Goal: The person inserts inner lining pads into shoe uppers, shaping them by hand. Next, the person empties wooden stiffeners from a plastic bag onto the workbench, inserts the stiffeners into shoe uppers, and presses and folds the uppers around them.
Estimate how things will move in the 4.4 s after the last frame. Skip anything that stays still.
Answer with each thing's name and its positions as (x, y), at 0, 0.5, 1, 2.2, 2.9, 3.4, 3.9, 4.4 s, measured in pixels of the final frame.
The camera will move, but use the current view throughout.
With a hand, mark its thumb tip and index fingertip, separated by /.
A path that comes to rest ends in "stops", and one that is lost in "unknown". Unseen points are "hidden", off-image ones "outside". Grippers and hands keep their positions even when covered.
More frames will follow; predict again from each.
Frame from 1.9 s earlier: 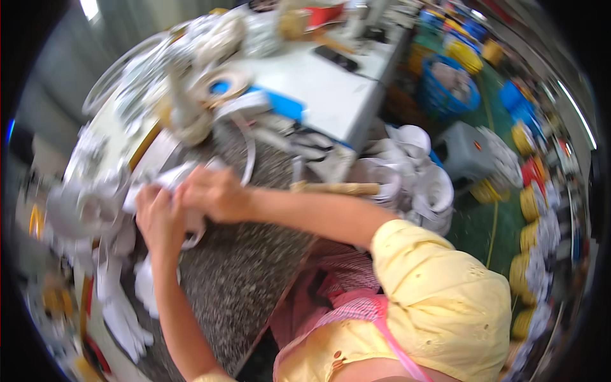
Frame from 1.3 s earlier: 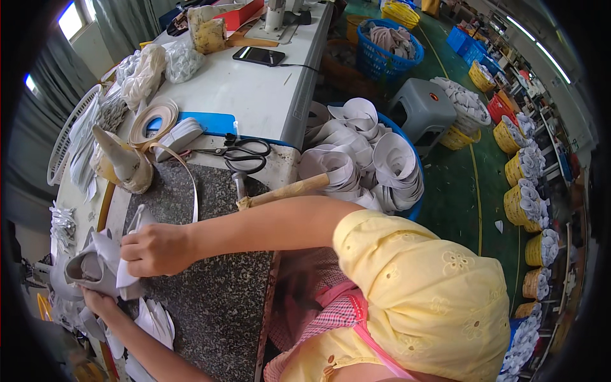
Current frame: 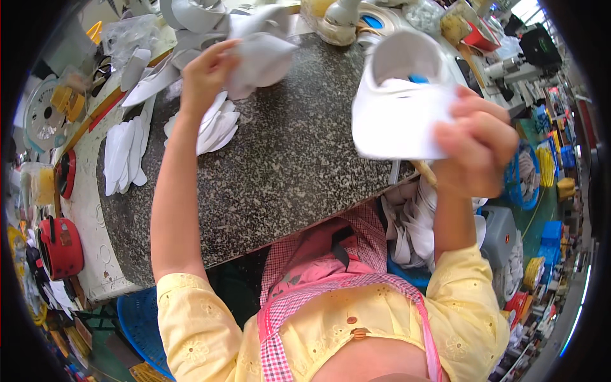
white shoe upper with rhinestone bow: (403, 100) (298, 168) (268, 182) stops
bunch of white shoe uppers: (260, 53) (269, 77) stops
long white tape strip with tan backing: (381, 89) (381, 89) (334, 111) (323, 92) stops
small piece of white tape: hidden (389, 146) (357, 177) (328, 194) (326, 197) (326, 199) (310, 245) (309, 259)
left hand: (235, 58)/(238, 43) (306, 202)/(316, 183) (343, 199)/(342, 175) (321, 200)/(324, 185) (321, 204)/(318, 200) (315, 194)/(316, 195) (297, 257)/(300, 242) (292, 272)/(304, 259)
right hand: (424, 129)/(432, 130) (328, 218)/(321, 216) (360, 151)/(362, 153) (336, 203)/(337, 194) (331, 206)/(333, 201) (335, 200)/(337, 199) (317, 230)/(312, 225) (309, 253)/(308, 239)

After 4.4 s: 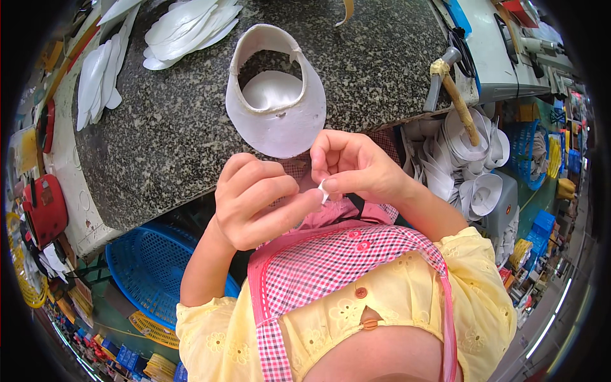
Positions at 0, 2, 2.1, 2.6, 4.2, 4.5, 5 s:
white shoe upper with rhinestone bow: (275, 93) (275, 93) (275, 93) (275, 93) (275, 93) (275, 93) (263, 74)
small piece of white tape: (324, 192) (279, 96) (279, 96) (279, 96) (279, 96) (279, 96) hidden
thin white crescent lining pad: hidden (200, 9) (190, 7) (177, 15) (294, 142) (291, 107) (277, 101)
left hand: (296, 208)/(317, 191) outside/(198, 1) (189, 1)/(191, 2) (179, 8)/(170, 1) (258, 160)/(250, 158) (264, 126)/(256, 129) (257, 118)/(242, 114)
right hand: (322, 182)/(321, 163) (213, 22)/outside (206, 21)/outside outside/(175, 1) (327, 119)/(323, 99) (312, 86)/(317, 62) (308, 84)/(311, 61)

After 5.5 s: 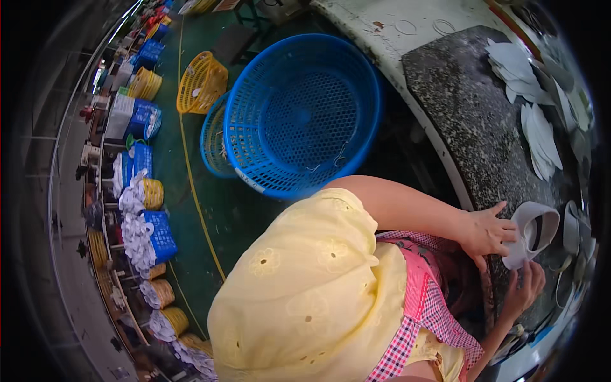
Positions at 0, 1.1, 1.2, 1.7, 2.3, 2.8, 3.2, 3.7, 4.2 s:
white shoe upper with rhinestone bow: (530, 232) (516, 309) (514, 309) (545, 270) (571, 282) (580, 228) (563, 222) (558, 249) (558, 230)
left hand: (482, 268)/(505, 252) (496, 328)/(509, 307) (487, 331)/(504, 311) (541, 271)/(540, 261) (555, 291)/(575, 279) (562, 217)/(587, 208) (541, 206)/(561, 204) (545, 238)/(560, 226) (567, 183)/(565, 189)
right hand: (521, 271)/(530, 262) (517, 341)/(538, 298) (516, 342)/(537, 299) (525, 295)/(539, 293) (572, 296)/(573, 302) (579, 229)/(582, 237) (569, 237)/(569, 218) (556, 243)/(556, 230) (567, 254)/(565, 239)

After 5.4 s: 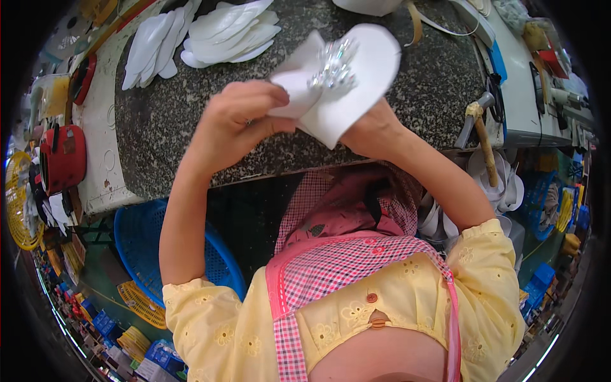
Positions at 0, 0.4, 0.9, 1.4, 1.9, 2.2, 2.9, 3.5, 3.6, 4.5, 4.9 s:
white shoe upper with rhinestone bow: (336, 84) (328, 86) (334, 79) (328, 93) (307, 96) stops
long white rounded stiffener pad: hidden hidden hidden hidden (145, 49) (151, 41) (157, 32) (29, 179) (39, 171) (54, 154) (40, 152)
left hand: (285, 129)/(279, 114) (304, 160)/(297, 119) (310, 68)/(312, 28) (192, 49)/(191, 30) (154, 67)/(152, 56) (152, 65)/(151, 60) (153, 52)/(150, 56) (26, 180)/(24, 179) (35, 178)/(34, 177) (52, 155)/(50, 163) (34, 161)/(34, 165)
right hand: (332, 128)/(324, 115) (327, 153)/(315, 123) (338, 139)/(323, 113) (357, 147)/(352, 121) (398, 90)/(393, 64) (399, 78)/(390, 58) (229, 46)/(233, 27) outside/(318, 6) outside/(303, 4) (334, 0)/(333, 5) (359, 6)/(353, 7)

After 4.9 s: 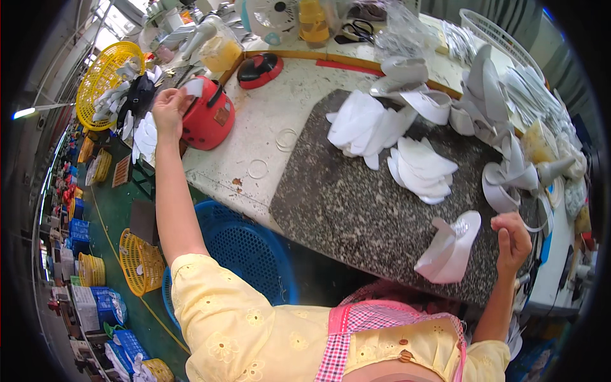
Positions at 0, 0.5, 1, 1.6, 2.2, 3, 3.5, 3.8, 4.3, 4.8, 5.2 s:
white shoe upper with rhinestone bow: (449, 249) (449, 249) (449, 249) (449, 249) (442, 236) (426, 237) (426, 243) (428, 240) (431, 242) (435, 232) (449, 227)
long white rounded stiffener pad: (193, 88) (364, 215) (445, 275) (496, 281) (479, 267) (436, 249) (440, 250) (438, 254) (439, 252) (441, 251) (449, 245)
left hand: (183, 88)/(178, 91) (352, 201)/(351, 190) (416, 270)/(419, 265) (446, 252)/(450, 229) (433, 247)/(428, 246) (404, 248)/(416, 224) (410, 251)/(418, 235) (405, 252)/(414, 231) (408, 254)/(423, 231) (413, 250)/(426, 235) (417, 248)/(433, 241)
right hand: (502, 224)/(499, 221) (359, 236)/(370, 201) (450, 285)/(474, 238) (479, 289)/(486, 285) (469, 277)/(476, 274) (440, 257)/(445, 246) (439, 253)/(446, 246) (441, 254)/(448, 245) (438, 254)/(443, 247) (436, 256)/(443, 243) (452, 231)/(463, 217)

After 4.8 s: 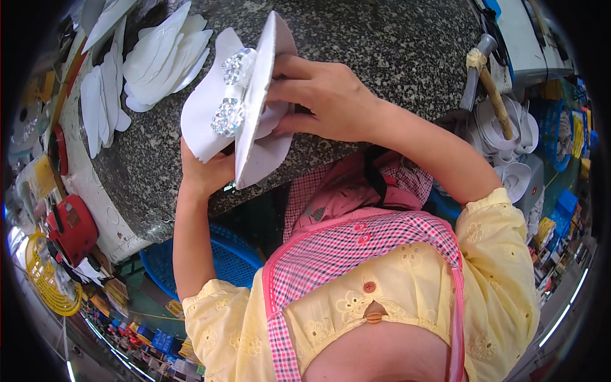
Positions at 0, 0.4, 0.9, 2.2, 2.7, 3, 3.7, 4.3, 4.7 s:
white shoe upper with rhinestone bow: (241, 100) (236, 82) (239, 60) (228, 129) (210, 116) (205, 130) (209, 130) (212, 135) (226, 135)
long white rounded stiffener pad: (270, 117) (269, 101) (255, 69) hidden (232, 146) (222, 150) (229, 152) (230, 159) (249, 165)
left hand: (255, 137)/(248, 107) (251, 135)/(254, 111) (244, 131)/(248, 110) (203, 181)/(181, 168) (235, 179)/(234, 173) (235, 180)/(232, 165) (237, 187)/(233, 181) (239, 193)/(228, 172) (247, 191)/(240, 178)
right hand: (280, 124)/(269, 99) (258, 75)/(247, 43) (270, 61)/(254, 34) (257, 149)/(252, 142) (219, 119)/(221, 106) (225, 141)/(218, 134) (250, 151)/(247, 150) (259, 153)/(245, 156) (266, 151)/(247, 152)

